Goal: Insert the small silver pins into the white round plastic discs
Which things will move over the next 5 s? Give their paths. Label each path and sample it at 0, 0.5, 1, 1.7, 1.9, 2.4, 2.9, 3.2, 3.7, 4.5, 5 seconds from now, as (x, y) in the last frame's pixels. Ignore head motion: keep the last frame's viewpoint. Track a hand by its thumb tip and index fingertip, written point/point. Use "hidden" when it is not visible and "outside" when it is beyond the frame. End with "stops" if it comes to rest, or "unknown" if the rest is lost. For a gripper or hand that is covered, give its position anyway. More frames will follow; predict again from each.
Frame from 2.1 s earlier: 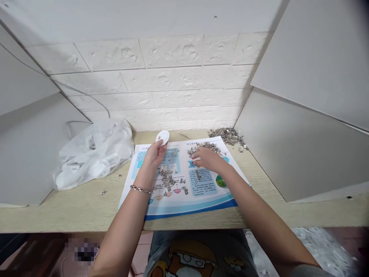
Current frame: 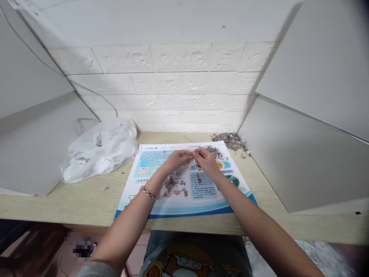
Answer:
white round plastic disc: (186, 158) (192, 159) (192, 159) (193, 158) (192, 158) (191, 157) (189, 153) (188, 154) (191, 158) (197, 162) (196, 162)
thin wooden stick: (187, 138) (187, 138) (187, 138) (187, 138) (187, 138) (187, 138) (187, 138) (186, 138) (196, 140) (204, 151) (206, 151)
small silver pin: (192, 154) (195, 153) (195, 153) (195, 153) (195, 153) (191, 151) (187, 148) (186, 149) hidden hidden hidden
left hand: (194, 157)/(194, 159) (195, 160)/(195, 150) (197, 161)/(200, 153) (199, 162)/(202, 151) (198, 161)/(201, 152) (197, 161)/(200, 152) (189, 155)/(191, 147) (189, 154)/(190, 148) (195, 159)/(197, 153) (202, 167)/(203, 152) (201, 167)/(202, 152)
right hand: (194, 153)/(193, 155) (198, 152)/(196, 154) (198, 153)/(196, 155) (198, 152)/(196, 154) (197, 152)/(195, 155) (196, 156)/(192, 155) (192, 135)/(192, 140) (190, 138)/(190, 139) (192, 143)/(192, 141) (206, 140)/(203, 152) (206, 139)/(203, 152)

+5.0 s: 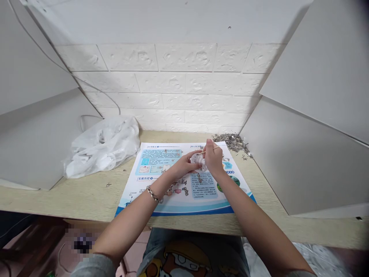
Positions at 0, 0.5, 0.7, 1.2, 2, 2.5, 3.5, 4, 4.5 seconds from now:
right hand: (208, 139)/(205, 152) (204, 142)/(203, 154) (202, 143)/(202, 154) (206, 141)/(204, 153) (203, 143)/(202, 154) stops

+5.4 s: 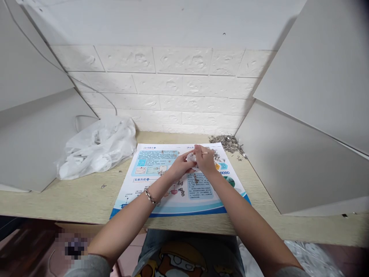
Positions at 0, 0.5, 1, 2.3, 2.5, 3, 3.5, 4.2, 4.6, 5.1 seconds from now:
white round plastic disc: (192, 158) (191, 158) (190, 155) (191, 151) (191, 152) (179, 147) (185, 158) (184, 159) (183, 149) (184, 149)
left hand: (198, 164)/(201, 153) (196, 163)/(200, 154) (190, 155)/(192, 149) (192, 156)/(194, 148) (191, 156)/(193, 147) (183, 150)/(183, 149) (186, 155)/(187, 155) (187, 156)/(183, 155) (188, 155)/(186, 150) (177, 142)/(186, 147)
right hand: (196, 146)/(196, 156) (196, 145)/(195, 155) (194, 149)/(194, 145) (194, 156)/(198, 160) (194, 154)/(195, 158) (191, 153)/(193, 161) (189, 154)/(191, 163) (187, 155)/(191, 164) (187, 156)/(190, 163) (188, 156)/(188, 159)

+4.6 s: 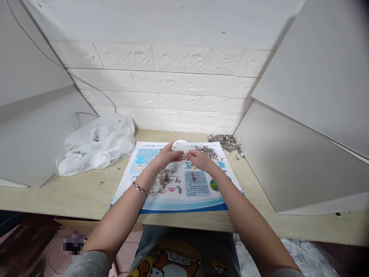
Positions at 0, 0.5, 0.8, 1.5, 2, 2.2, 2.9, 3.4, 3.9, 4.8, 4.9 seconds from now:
white round plastic disc: (180, 148) (182, 148) (178, 145) (172, 146) (173, 149) (182, 154) (181, 157) (183, 155) stops
small silver pin: hidden hidden hidden hidden (197, 151) (192, 149) (186, 151) (189, 148) stops
left hand: (185, 153)/(184, 148) (175, 140)/(184, 145) (173, 138)/(182, 144) (172, 145)/(169, 140) (176, 144)/(177, 142) (182, 145)/(185, 150) (187, 150)/(189, 153) (188, 150)/(190, 148) (187, 154)/(186, 146) (187, 151)/(186, 148) (186, 151)/(186, 148)
right hand: (185, 154)/(188, 161) (186, 154)/(186, 157) (185, 159)/(188, 160) (199, 154)/(201, 157) (200, 153)/(204, 157) (195, 149)/(196, 152) (185, 154)/(188, 157) (190, 149)/(192, 153) (193, 150)/(195, 155) (192, 151)/(193, 152) (192, 151)/(192, 151)

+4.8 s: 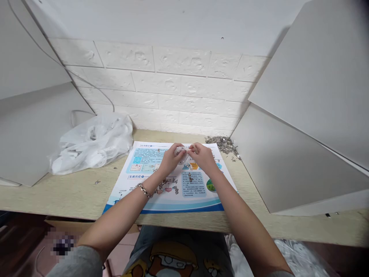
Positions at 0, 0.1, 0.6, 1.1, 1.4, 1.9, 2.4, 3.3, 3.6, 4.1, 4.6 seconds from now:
white round plastic disc: (182, 154) (181, 154) (184, 158) (188, 161) (186, 160) (188, 160) (188, 159) (187, 159) (188, 159) (187, 157) (187, 152)
thin wooden stick: (192, 150) (192, 150) (206, 146) (200, 150) (199, 151) (202, 152) (200, 151) (198, 152) (199, 151) (202, 153) (198, 149)
left hand: (184, 152)/(183, 149) (184, 152)/(183, 149) (185, 153)/(185, 150) (191, 164)/(193, 156) (191, 163)/(193, 156) (190, 163)/(194, 157) (191, 163)/(195, 154) (192, 161)/(194, 154) (191, 162)/(194, 156) (188, 157)/(191, 151) (187, 154)/(187, 144)
right hand: (189, 152)/(191, 153) (189, 152)/(190, 152) (202, 139)/(195, 150) (195, 142)/(191, 156) (192, 142)/(190, 156) (202, 142)/(196, 156) (196, 141)/(195, 156) (194, 144)/(195, 158) (194, 143)/(193, 156) (199, 144)/(194, 152) (191, 150)/(190, 144)

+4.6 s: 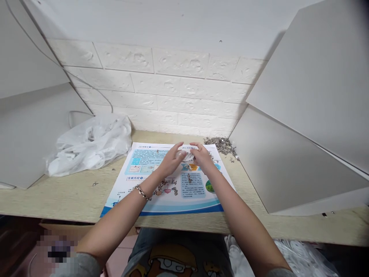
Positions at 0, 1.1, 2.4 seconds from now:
white round plastic disc: (186, 153) (173, 149) (178, 155)
left hand: (186, 155)/(186, 145) (178, 150)/(176, 147) (183, 154)/(179, 151)
right hand: (190, 151)/(189, 145) (186, 152)/(191, 160) (185, 156)/(187, 163)

